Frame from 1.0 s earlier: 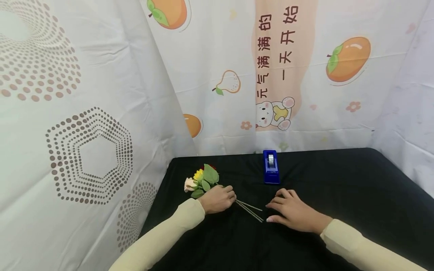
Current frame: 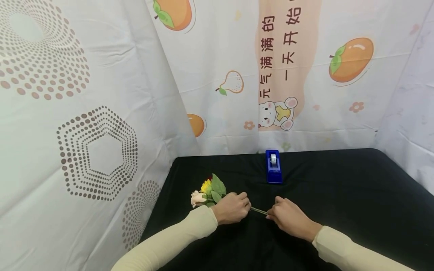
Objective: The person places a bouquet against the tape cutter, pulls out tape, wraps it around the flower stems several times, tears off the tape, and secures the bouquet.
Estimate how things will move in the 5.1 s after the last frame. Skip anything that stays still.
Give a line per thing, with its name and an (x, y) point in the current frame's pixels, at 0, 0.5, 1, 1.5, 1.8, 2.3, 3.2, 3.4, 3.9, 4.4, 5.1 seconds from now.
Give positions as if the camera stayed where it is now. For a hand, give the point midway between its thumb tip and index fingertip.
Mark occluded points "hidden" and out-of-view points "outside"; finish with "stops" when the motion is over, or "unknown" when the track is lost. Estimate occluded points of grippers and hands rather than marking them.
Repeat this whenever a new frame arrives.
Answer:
bouquet of artificial flowers: (218, 196) (220, 199) (224, 204) (233, 207) (236, 207) (239, 210) (240, 213) (239, 213) (249, 218) stops
left hand: (253, 208) (254, 210) (256, 218) (268, 221) (273, 220) (276, 224) (273, 223) (272, 223) (277, 200) (271, 171) (277, 172)
right hand: (273, 220) (277, 217) (285, 223) (294, 228) (298, 226) (300, 228) (297, 225) (297, 225) (296, 216) (294, 189) (290, 175)

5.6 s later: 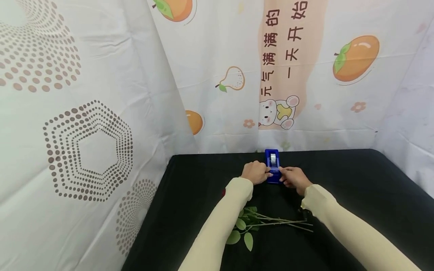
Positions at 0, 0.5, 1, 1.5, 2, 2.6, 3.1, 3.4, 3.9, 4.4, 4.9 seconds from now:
strip of clear tape: hidden hidden (275, 167) (277, 173) (279, 177) (281, 185) (282, 194) (283, 197) stops
left hand: (277, 173) (277, 173) (277, 173) (276, 174) (276, 175) (276, 175) (276, 175) (275, 177) (272, 214) (268, 228) (269, 228)
right hand: (284, 171) (282, 171) (284, 169) (285, 180) (288, 188) (292, 201) (296, 216) (297, 220) (296, 220) stops

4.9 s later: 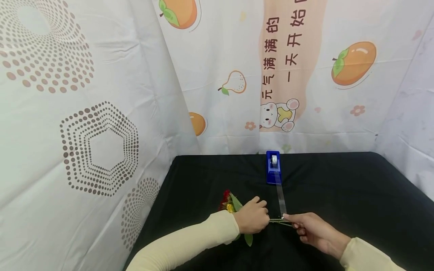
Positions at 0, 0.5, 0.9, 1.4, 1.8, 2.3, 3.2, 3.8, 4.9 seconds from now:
bouquet of artificial flowers: (242, 215) (243, 215) (244, 210) (244, 209) (245, 210) (244, 209) (245, 209) stops
left hand: (268, 227) (270, 226) (272, 224) (273, 223) (274, 224) (274, 224) (275, 223) (276, 218) (276, 217)
right hand: (292, 221) (289, 222) (287, 224) (287, 227) (289, 228) (285, 226) (286, 220) stops

